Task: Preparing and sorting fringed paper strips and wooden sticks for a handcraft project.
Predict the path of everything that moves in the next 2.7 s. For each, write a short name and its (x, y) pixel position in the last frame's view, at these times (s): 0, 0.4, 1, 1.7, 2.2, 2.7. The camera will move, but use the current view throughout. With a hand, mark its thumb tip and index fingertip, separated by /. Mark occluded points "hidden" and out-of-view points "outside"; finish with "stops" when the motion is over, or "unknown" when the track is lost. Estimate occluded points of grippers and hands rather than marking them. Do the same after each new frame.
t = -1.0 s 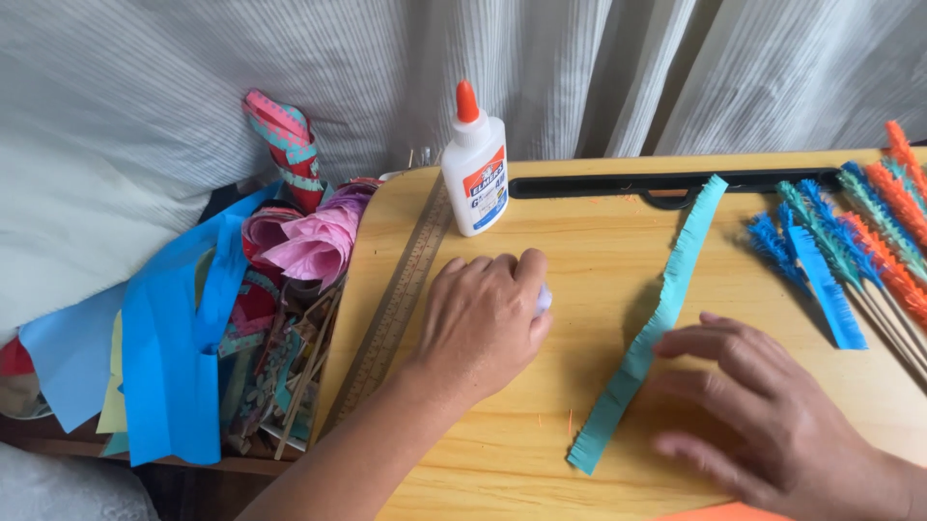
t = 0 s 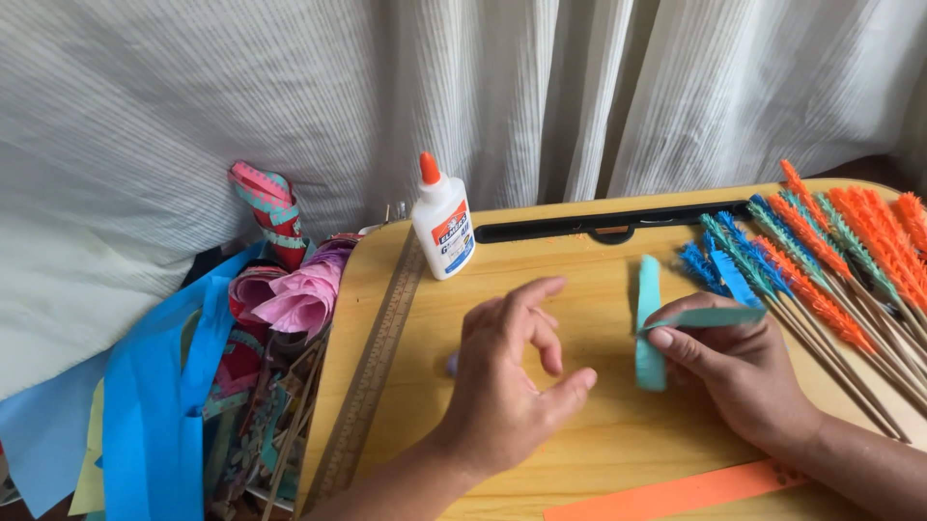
teal fringed paper strip: (655, 324) (663, 311) (644, 333) (689, 274) (772, 231) (681, 282)
left hand: (584, 371)/(564, 287) (633, 419)/(597, 286) (632, 410)/(626, 371) (567, 330)/(559, 259) (499, 305)/(492, 282) (523, 352)/(511, 273)
right hand: (657, 339)/(655, 334) (660, 326)/(662, 335) (654, 342)/(622, 330) (747, 263)/(693, 259) (806, 251)/(777, 211) (722, 278)/(671, 279)

